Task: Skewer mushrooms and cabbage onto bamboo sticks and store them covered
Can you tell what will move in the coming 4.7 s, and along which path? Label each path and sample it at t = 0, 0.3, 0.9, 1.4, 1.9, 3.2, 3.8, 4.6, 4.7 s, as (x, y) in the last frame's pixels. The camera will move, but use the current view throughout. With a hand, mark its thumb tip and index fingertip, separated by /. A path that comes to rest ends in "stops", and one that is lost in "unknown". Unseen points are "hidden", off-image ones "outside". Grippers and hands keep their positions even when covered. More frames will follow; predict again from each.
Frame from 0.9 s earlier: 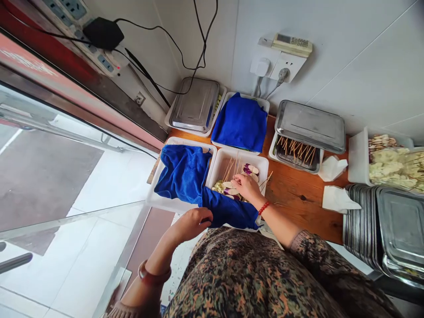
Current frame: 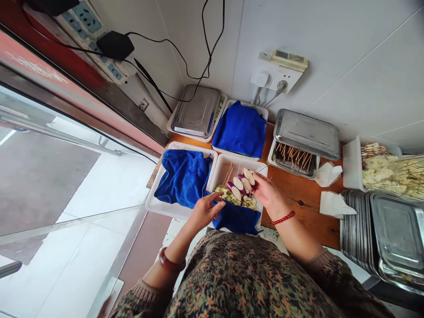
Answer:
blue cloth: (237, 218) (237, 218) (237, 218) (237, 218) (237, 217) (242, 224) (239, 222) (309, 213) (297, 203)
eggplant slice skewer: (241, 184) (239, 186) (237, 191) (254, 188) (255, 181) (229, 199) stops
left hand: (226, 203)/(226, 194) (234, 194)/(236, 199) (233, 196)/(232, 200) (227, 206)/(227, 198) (224, 222)/(227, 225) (239, 237)/(242, 219) (239, 220)/(240, 207) (225, 219)/(221, 212) (227, 223)/(223, 218)
right hand: (252, 174)/(250, 173) (250, 178)/(248, 178) (245, 183)/(246, 187) (264, 180)/(263, 185) (268, 175)/(266, 179) (232, 184)/(235, 191) (237, 214)/(234, 198) (304, 210)/(301, 213) (293, 207)/(295, 211)

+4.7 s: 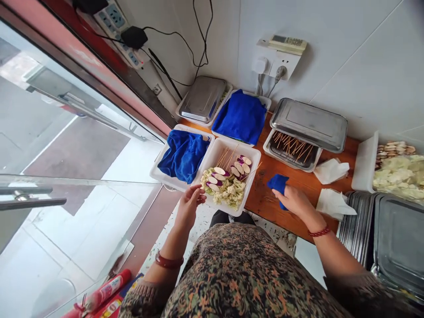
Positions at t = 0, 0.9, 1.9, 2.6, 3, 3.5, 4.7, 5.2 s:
blue cloth: (278, 187) (264, 196) stops
eggplant slice skewer: (216, 178) (217, 179) (238, 181) (237, 187) (235, 189) (233, 196) stops
cauliflower skewer: hidden hidden hidden hidden (215, 187) (214, 186) (184, 185) (183, 187)
left hand: (201, 187)/(202, 186) (209, 190)/(210, 190) (203, 196)/(206, 196) (205, 197)/(209, 197) (196, 197)/(198, 197) (190, 198)/(194, 198) (166, 188)/(172, 182) (174, 185)/(180, 183)
right hand: (274, 190)/(276, 195) (222, 161)/(223, 163) (244, 162)/(246, 166) (236, 170)/(240, 173) (235, 166)/(234, 167) (215, 172)/(215, 176) (209, 188)/(209, 187) (206, 194)/(208, 196)

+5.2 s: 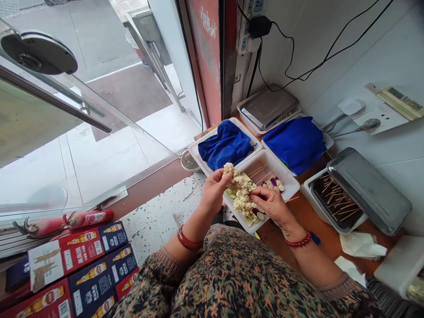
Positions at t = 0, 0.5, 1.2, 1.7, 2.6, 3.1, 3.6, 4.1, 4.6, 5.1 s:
cauliflower skewer: (238, 179) (241, 181) (251, 175) (249, 175) (247, 168) (248, 168) (256, 164) (255, 167) stops
left hand: (234, 173)/(234, 173) (237, 176)/(236, 179) (245, 164)/(246, 170) (241, 165)/(242, 167) (253, 178)/(248, 170) (253, 178)/(247, 170) (256, 179)/(254, 172) (258, 183)/(253, 177) (260, 183)/(256, 176) (255, 178)/(254, 173)
right hand: (249, 196)/(247, 198) (250, 197)/(249, 201) (262, 188)/(260, 191) (259, 189)/(256, 191) (254, 190)/(251, 192) (253, 190)/(251, 193) (260, 187)/(257, 189) (260, 186)/(257, 188) (265, 186)/(260, 190) (263, 190)/(260, 194)

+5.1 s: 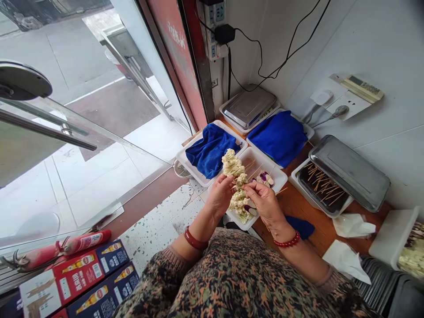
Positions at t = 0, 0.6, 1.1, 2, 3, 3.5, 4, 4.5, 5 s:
cauliflower skewer: (234, 169) (233, 168) (234, 169) (231, 174) (232, 178) (231, 180) (236, 182) (236, 186) (236, 186)
left hand: (236, 177)/(236, 172) (237, 176)/(233, 170) (239, 178)/(237, 171) (234, 179)/(232, 173) (224, 171)/(230, 169) (224, 169)/(227, 169) (202, 173)/(206, 173) (214, 179)/(214, 177) (222, 185)/(223, 179)
right hand: (244, 187)/(244, 191) (241, 187)/(241, 192) (244, 188)/(242, 193) (239, 196)/(239, 202) (243, 198)/(242, 203) (243, 193)/(241, 197) (249, 177)/(248, 179) (236, 171)/(237, 174) (237, 173)/(238, 176)

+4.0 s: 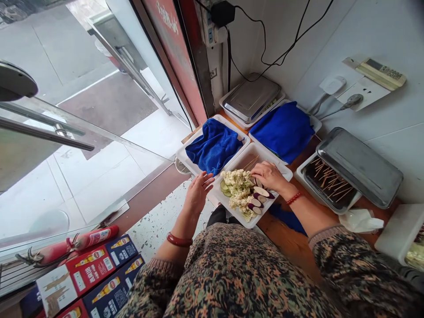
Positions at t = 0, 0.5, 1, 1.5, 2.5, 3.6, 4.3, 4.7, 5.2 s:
cauliflower floret: hidden hidden hidden hidden (238, 169) (260, 157) (264, 153) stops
left hand: (204, 173)/(207, 172) (216, 179)/(216, 176) (224, 184)/(225, 178) (223, 181)/(225, 179) (222, 183)/(224, 180) (248, 158)/(247, 157) (260, 157)/(257, 162) (256, 158)/(255, 160) (261, 155)/(260, 160)
right hand: (253, 175)/(251, 177) (239, 169)/(240, 172) (239, 171)/(241, 174) (244, 166)/(241, 168) (242, 168)/(241, 167) (264, 157)/(261, 155) (268, 157)/(266, 151) stops

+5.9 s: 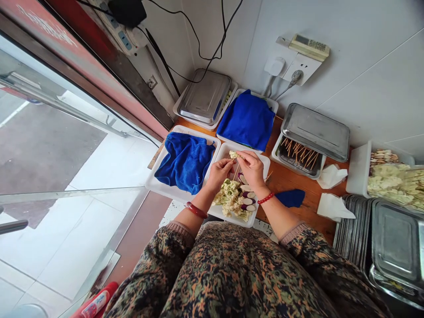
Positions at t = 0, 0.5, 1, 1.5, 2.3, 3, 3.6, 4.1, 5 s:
cauliflower floret: (233, 155) (232, 156) (231, 157) (226, 162) (224, 163) (223, 167) (223, 157) (212, 138) (206, 154)
left hand: (236, 161)/(237, 164) (235, 162)/(236, 165) (235, 162)/(234, 167) (228, 168)/(226, 168) (212, 166)/(213, 163) (223, 171)/(225, 162) (225, 158)/(223, 157) (214, 138)/(212, 138) (210, 154)/(207, 152)
right hand: (239, 157)/(234, 152) (238, 159)/(232, 155) (235, 160)/(234, 155) (233, 160)/(228, 160) (229, 155)/(227, 154) (224, 160)/(221, 161) (216, 174)/(217, 178) (214, 171)/(213, 175) (209, 165)/(206, 167)

